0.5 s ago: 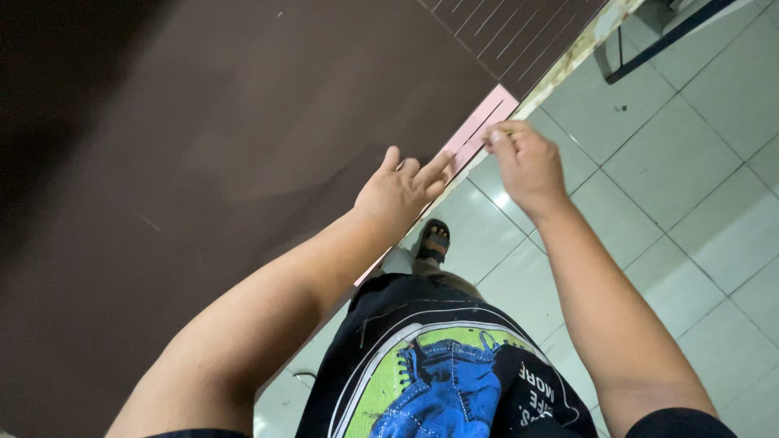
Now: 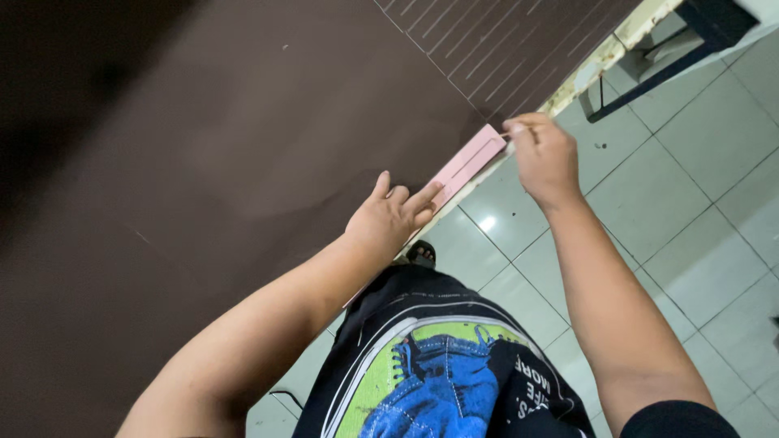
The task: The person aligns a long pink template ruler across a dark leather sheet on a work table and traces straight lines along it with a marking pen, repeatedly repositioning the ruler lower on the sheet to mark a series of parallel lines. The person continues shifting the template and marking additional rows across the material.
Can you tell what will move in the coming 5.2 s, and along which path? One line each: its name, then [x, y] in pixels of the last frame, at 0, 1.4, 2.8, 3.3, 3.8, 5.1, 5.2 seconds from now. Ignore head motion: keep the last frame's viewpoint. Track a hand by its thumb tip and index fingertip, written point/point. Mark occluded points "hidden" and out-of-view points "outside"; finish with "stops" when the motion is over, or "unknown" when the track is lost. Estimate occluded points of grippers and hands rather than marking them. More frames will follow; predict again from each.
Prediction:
pink template ruler: [424, 211] [373, 190] [376, 195] stops
thin gold marking pen: [509, 133] [465, 80] [469, 93] stops
left hand: [399, 237]/[437, 205] [288, 274]/[277, 269] [294, 277]/[286, 273] [289, 288]/[282, 284] [292, 285]/[282, 280] [408, 243]/[377, 210] [407, 244]/[378, 210]
right hand: [520, 118]/[511, 116] [441, 109]/[448, 102] [446, 111]/[439, 98] [446, 121]/[440, 107] [447, 119]/[440, 101] stops

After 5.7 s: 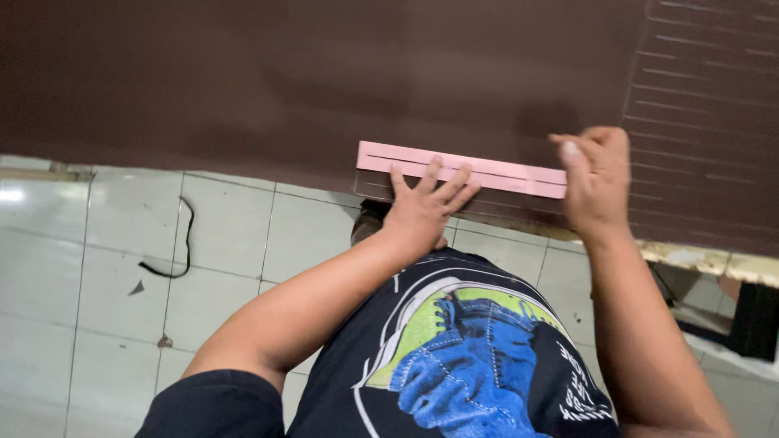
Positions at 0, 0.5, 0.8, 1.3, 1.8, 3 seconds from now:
thin gold marking pen: [561, 141] [358, 143] [352, 134] [410, 140] [566, 164] [625, 209]
left hand: [438, 246]/[473, 187] [449, 210]/[473, 194] [453, 211]/[472, 196] [450, 216]/[476, 192] [464, 210]/[495, 177] [469, 211]/[510, 182]
right hand: [564, 144]/[556, 142] [351, 149]/[355, 146] [356, 142]/[356, 142] [410, 149]/[407, 143] [557, 169]/[555, 161] [621, 208]/[623, 203]

